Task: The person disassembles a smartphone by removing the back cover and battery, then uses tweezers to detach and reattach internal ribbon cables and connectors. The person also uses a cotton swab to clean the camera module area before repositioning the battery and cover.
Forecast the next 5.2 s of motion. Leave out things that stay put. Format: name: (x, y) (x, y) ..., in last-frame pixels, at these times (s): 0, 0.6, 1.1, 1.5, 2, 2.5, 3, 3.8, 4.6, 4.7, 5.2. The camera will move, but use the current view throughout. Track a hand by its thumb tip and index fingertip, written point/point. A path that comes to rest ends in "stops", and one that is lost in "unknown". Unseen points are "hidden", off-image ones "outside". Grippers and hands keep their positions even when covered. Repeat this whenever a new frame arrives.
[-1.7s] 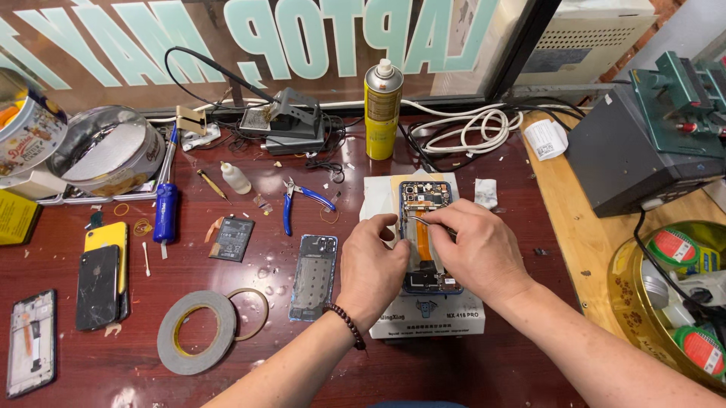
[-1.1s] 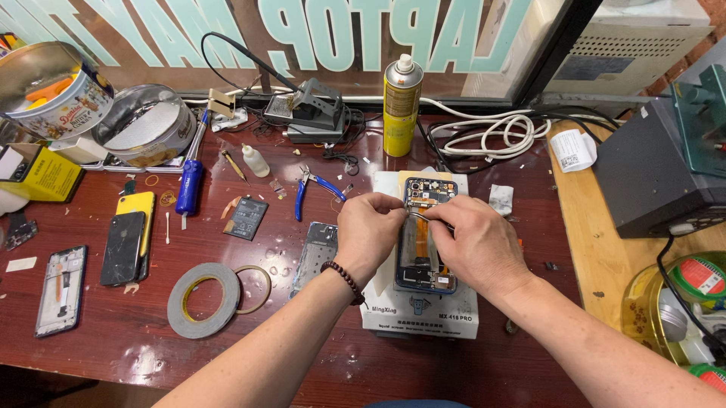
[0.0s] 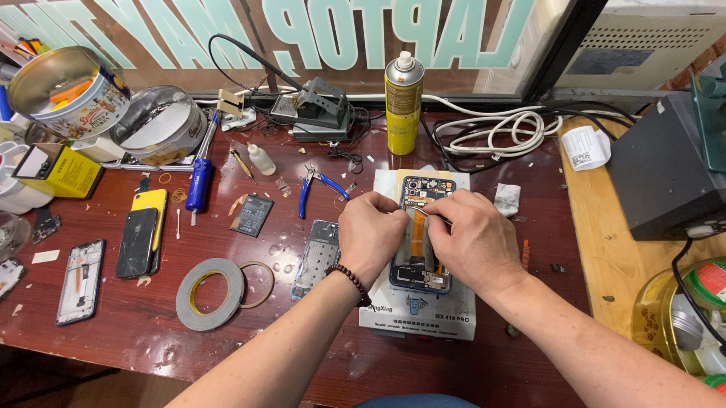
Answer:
curved metal tweezers: (431, 216) (428, 218) (419, 215) (416, 214) (417, 213) (418, 217) (417, 217) (429, 221) (440, 217) stops
left hand: (399, 214)/(395, 211) (400, 212)/(393, 213) (399, 215)/(396, 215) (394, 218)/(397, 213) (394, 210)/(394, 213) (398, 209)/(394, 215) (395, 208)/(389, 211) (397, 208)/(392, 210) (413, 203)/(406, 206) (417, 204)/(406, 205) (413, 210)/(402, 210)

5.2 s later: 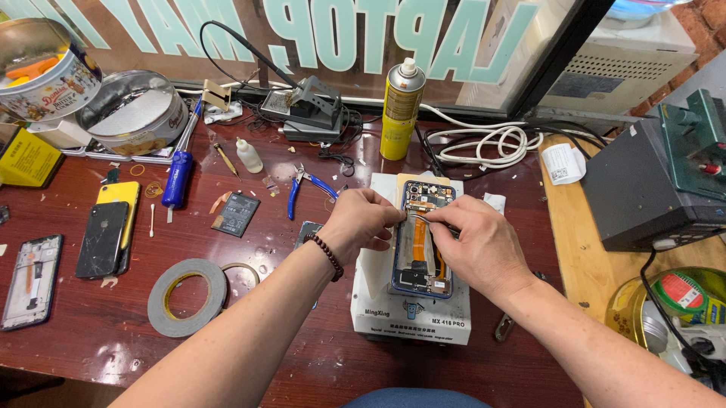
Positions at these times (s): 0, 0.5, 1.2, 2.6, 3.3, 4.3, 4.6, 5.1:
curved metal tweezers: (436, 222) (430, 224) (423, 225) (429, 215) (427, 218) (474, 266) hidden hidden
left hand: (404, 215)/(393, 215) (393, 224)/(390, 223) (392, 230)/(390, 226) (405, 216)/(393, 218) (407, 218)/(390, 221) (396, 225)/(391, 222) (398, 231)/(388, 226) (404, 231)/(394, 223)
right hand: (435, 226)/(432, 218) (431, 225)/(428, 222) (430, 229)/(427, 223) (435, 220)/(432, 215) (430, 221)/(427, 216) (471, 246)/(475, 240) (465, 256)/(471, 250) (442, 185)/(442, 175)

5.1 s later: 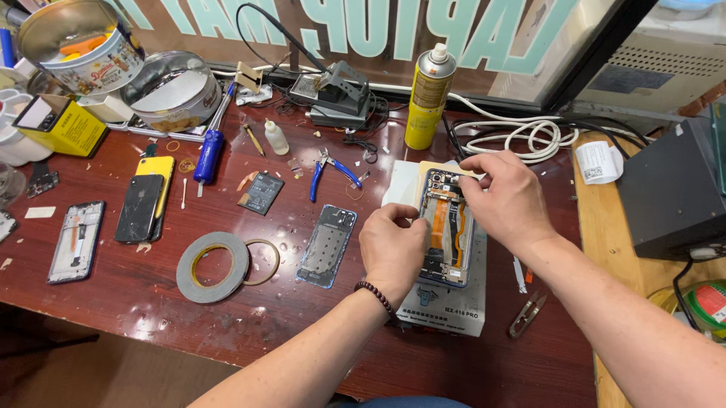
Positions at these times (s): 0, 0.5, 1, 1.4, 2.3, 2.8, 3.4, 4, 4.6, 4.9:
black phone battery: (262, 193) (262, 193) (262, 193) (262, 193) (262, 193) (266, 195) (284, 178) (396, 200) (475, 211) (522, 154)
left hand: (422, 221)/(412, 213) (427, 219)/(421, 210) (423, 219)/(418, 209) (423, 219)/(416, 209) (288, 203)/(283, 205) (283, 204)/(274, 193) (294, 178)/(300, 179) (402, 192)/(409, 198) (457, 174)/(463, 191) (440, 164)/(446, 165)
right hand: (465, 178)/(466, 168) (471, 170)/(471, 169) (464, 172)/(467, 174) (464, 173)/(466, 176) (459, 169)/(452, 159) (497, 183)/(499, 167) (484, 217)/(487, 190) (476, 216)/(478, 209) (486, 193)/(478, 180) (548, 144)/(538, 135)

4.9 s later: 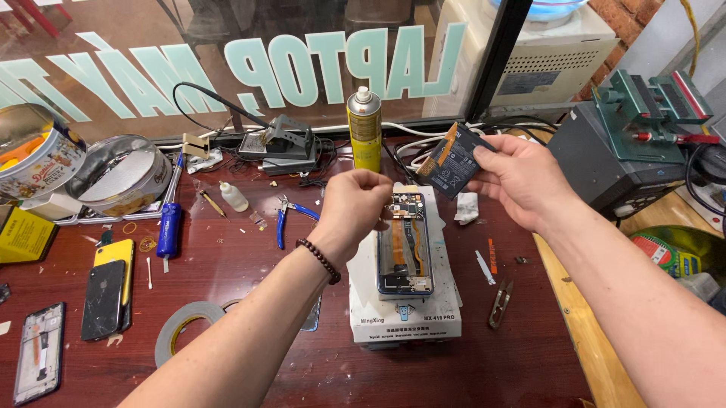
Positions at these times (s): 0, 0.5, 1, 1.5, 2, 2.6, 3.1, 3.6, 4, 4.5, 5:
black phone battery: (454, 161) (449, 180) (430, 189) (426, 197) (408, 234) (409, 246) stops
left hand: (391, 184)/(398, 183) (410, 227)/(410, 225) (413, 227)/(410, 223) (416, 228)/(411, 224) (365, 232)/(366, 229) (380, 231)/(381, 230) (381, 232)/(383, 231) (382, 234)/(385, 232) (384, 234)/(386, 232) stops
right hand: (477, 146)/(467, 141) (473, 177)/(467, 173) (451, 182)/(441, 178) (438, 193)/(431, 190) (421, 217)/(415, 209) (423, 227)/(416, 222) (424, 230)/(423, 222) stops

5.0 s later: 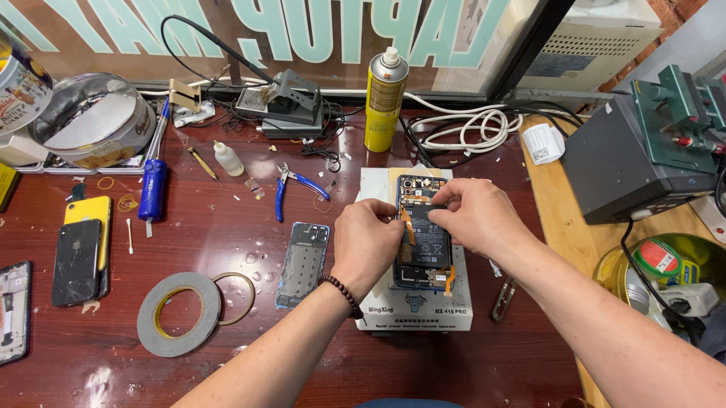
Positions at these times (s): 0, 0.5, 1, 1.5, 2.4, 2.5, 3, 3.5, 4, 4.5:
left hand: (395, 222)/(391, 212) (397, 208)/(391, 217) (397, 209)/(388, 215) (392, 210)/(386, 213) (392, 211)/(390, 214) (392, 213)/(388, 214) (392, 212)/(389, 215) (395, 216)/(391, 216) (404, 221)/(386, 213) (409, 231)/(388, 207)
right hand: (431, 217)/(436, 206) (432, 216)/(436, 208) (433, 213)/(451, 185) (406, 211)/(447, 162) (407, 216)/(446, 161) (407, 216)/(447, 162) (407, 219)/(445, 161) (407, 219)/(446, 161) (453, 212)/(451, 198) (443, 218)/(442, 204)

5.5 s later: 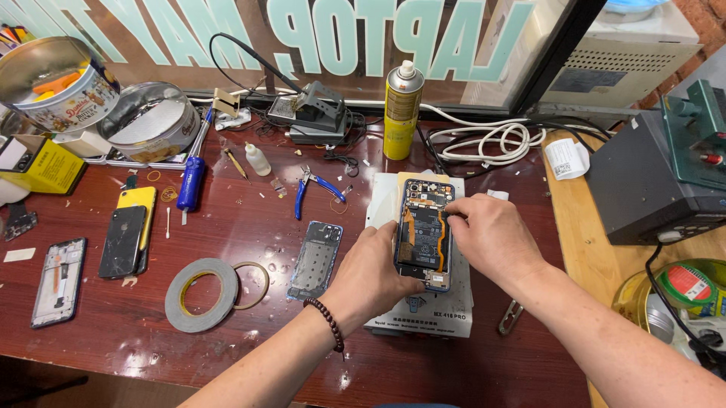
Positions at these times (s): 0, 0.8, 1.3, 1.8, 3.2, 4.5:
left hand: (422, 292)/(399, 230) (426, 291)/(398, 216) (456, 274)/(436, 254) (446, 285)/(438, 267) (404, 247)/(394, 232) (393, 237)/(384, 224)
right hand: (455, 217)/(449, 207) (460, 212)/(453, 201) (460, 208)/(448, 179) (456, 212)/(443, 186) (460, 265)/(471, 260) (474, 277)/(480, 261)

